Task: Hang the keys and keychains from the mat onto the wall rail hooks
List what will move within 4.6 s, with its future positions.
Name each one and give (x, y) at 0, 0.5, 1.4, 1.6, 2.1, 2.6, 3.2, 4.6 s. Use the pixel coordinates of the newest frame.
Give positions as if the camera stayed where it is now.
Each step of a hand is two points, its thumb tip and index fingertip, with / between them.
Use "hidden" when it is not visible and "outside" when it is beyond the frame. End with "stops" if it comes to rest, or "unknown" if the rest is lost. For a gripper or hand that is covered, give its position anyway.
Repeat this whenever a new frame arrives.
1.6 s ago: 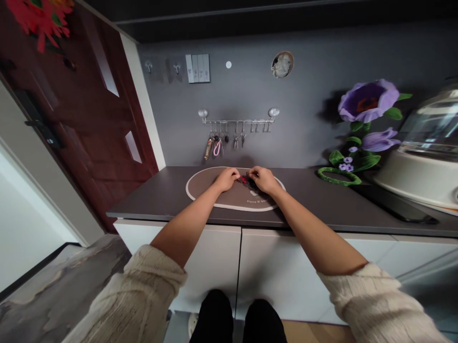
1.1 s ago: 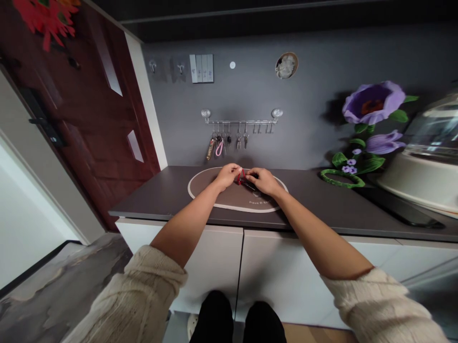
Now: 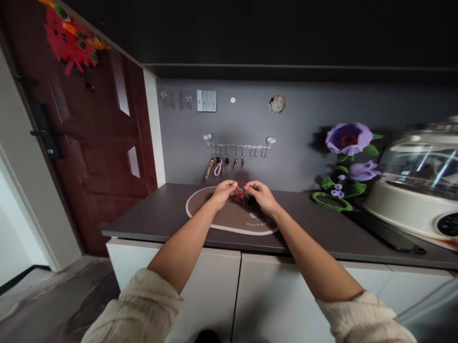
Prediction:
keys with red strap: (240, 191) (248, 180) (254, 159) (255, 160) (253, 168) stops
left hand: (238, 184)/(238, 185) (240, 186)/(239, 187) (241, 188)/(239, 193) (242, 188)/(239, 193) (242, 189)/(239, 193) (241, 189)/(239, 193) (240, 190)/(238, 192) (240, 197)/(240, 196)
right hand: (246, 187)/(245, 188) (249, 171)/(248, 171) (255, 153)/(253, 152) (257, 155)/(255, 153) (256, 163)/(253, 163) (255, 165)/(253, 164) (254, 170)/(256, 167) (250, 195)/(248, 196)

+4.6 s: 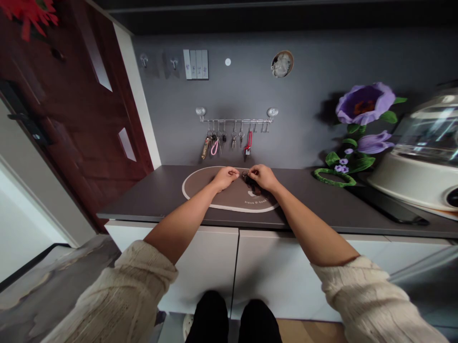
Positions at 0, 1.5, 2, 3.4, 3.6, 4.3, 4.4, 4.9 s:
keys with dark leather fob: (252, 185) (261, 164) (266, 146) (258, 148) stops
left hand: (239, 175)/(240, 175) (243, 162)/(244, 163) (246, 166)/(247, 168) (242, 167)/(244, 168) (242, 169)/(244, 169) (247, 178)/(249, 175) (247, 177)/(248, 176) (245, 172)/(245, 173)
right hand: (249, 174)/(248, 174) (262, 152)/(261, 155) (266, 136)/(265, 137) (260, 143)/(261, 140) (261, 148)/(261, 144) (256, 172)/(258, 171) stops

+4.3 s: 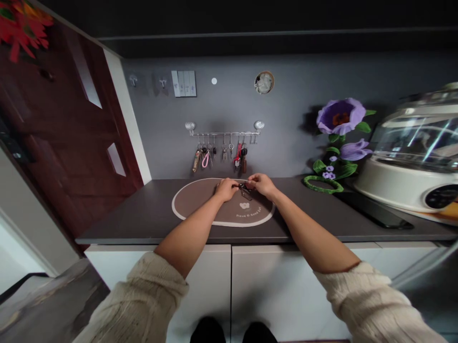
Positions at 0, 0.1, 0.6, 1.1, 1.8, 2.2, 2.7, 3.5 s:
bunch of black and silver keys: (244, 190) (244, 190) (242, 186) (239, 182) (237, 181) (240, 179) (243, 177) (252, 155)
left hand: (238, 189)/(240, 186) (238, 188)/(240, 187) (236, 183)/(237, 184) (236, 177)/(236, 179) (233, 172)/(235, 174) (236, 170)/(238, 172) (242, 171)/(242, 172) (236, 174)/(237, 179)
right hand: (247, 183)/(248, 182) (247, 183)/(248, 182) (247, 183)/(247, 183) (242, 179)/(244, 178) (243, 181)/(243, 177) (243, 175)/(243, 173) (245, 172)/(247, 175) (257, 146)/(257, 147)

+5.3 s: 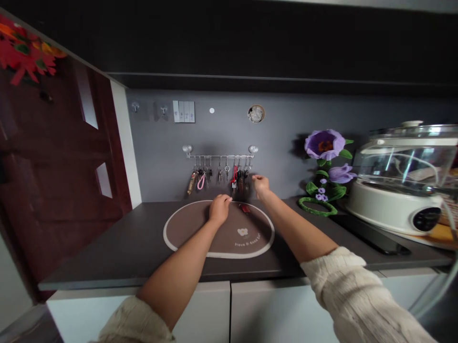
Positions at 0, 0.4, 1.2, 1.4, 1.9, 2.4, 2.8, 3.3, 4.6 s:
key with red tag: (244, 208) (244, 208) (243, 209) (243, 208) (243, 203) (246, 195) (256, 181) (255, 171) hidden
left hand: (230, 199)/(231, 201) (231, 202)/(233, 203) (232, 208)/(234, 207) (231, 207)/(233, 206) (230, 204)/(233, 203) (232, 201)/(234, 201) (233, 200)/(236, 204) (235, 201)/(236, 203) (221, 212)/(200, 177)
right hand: (251, 177)/(251, 178) (244, 198)/(243, 198) (242, 205)/(241, 206) (242, 203)/(242, 206) (241, 196)/(243, 198) (246, 187)/(247, 190) (256, 172)/(255, 175) (255, 167)/(255, 166) (237, 204)/(256, 173)

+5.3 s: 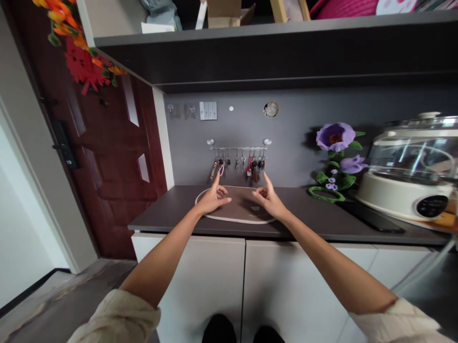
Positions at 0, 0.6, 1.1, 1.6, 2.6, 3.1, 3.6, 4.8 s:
keys with red strap: (250, 168) (250, 166) (250, 163) (253, 165) (253, 200) stops
keys with dark leather fob: (255, 170) (256, 165) (255, 163) (260, 158) (261, 202) stops
key with red tag: (263, 164) (264, 163) (262, 161) (267, 158) hidden hidden hidden (262, 193)
keychain with tan strap: (213, 171) (216, 163) (221, 160) (221, 153) (213, 188) stops
keys with pink loop: (222, 169) (222, 164) (229, 164) (228, 161) (219, 200) stops
black-headed key: (228, 163) (229, 162) (233, 162) (229, 156) (225, 201) stops
small silver keys: (240, 164) (240, 164) (240, 164) (240, 164) (240, 164) (240, 163) (241, 161) (237, 198)
left hand: (229, 199)/(217, 172) (230, 167)/(215, 159) (235, 163)/(218, 159) (230, 153)/(219, 151) (225, 187)/(218, 180) (217, 190)/(222, 186) (214, 187)/(214, 184) (225, 176)/(224, 176)
right hand: (255, 192)/(265, 173) (249, 167)/(270, 159) (246, 163)/(266, 159) (254, 157)/(270, 157) (253, 188)/(259, 183) (236, 166)/(247, 164) (242, 159)/(241, 160) (238, 180)/(238, 181)

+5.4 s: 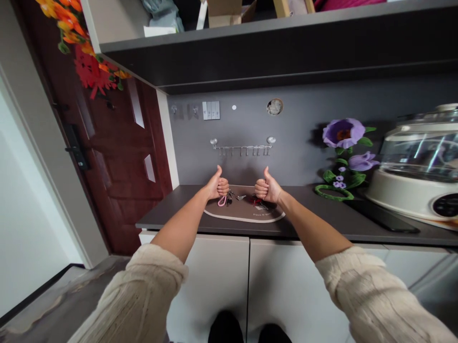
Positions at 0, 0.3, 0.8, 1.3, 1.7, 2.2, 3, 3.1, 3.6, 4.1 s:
left hand: (217, 164)/(218, 183) (215, 162)/(217, 179) (219, 177)/(218, 177) (221, 188)/(224, 187) (220, 190)/(223, 189) (219, 186)/(221, 185) (222, 182)/(222, 180) stops
right hand: (267, 166)/(266, 184) (264, 163)/(263, 181) (233, 176)/(232, 175) (232, 184)/(230, 182) (231, 186)/(229, 184) (231, 186)/(229, 184) (225, 184)/(225, 184) (225, 184)/(225, 184) (226, 179)/(226, 181) (227, 175)/(226, 176)

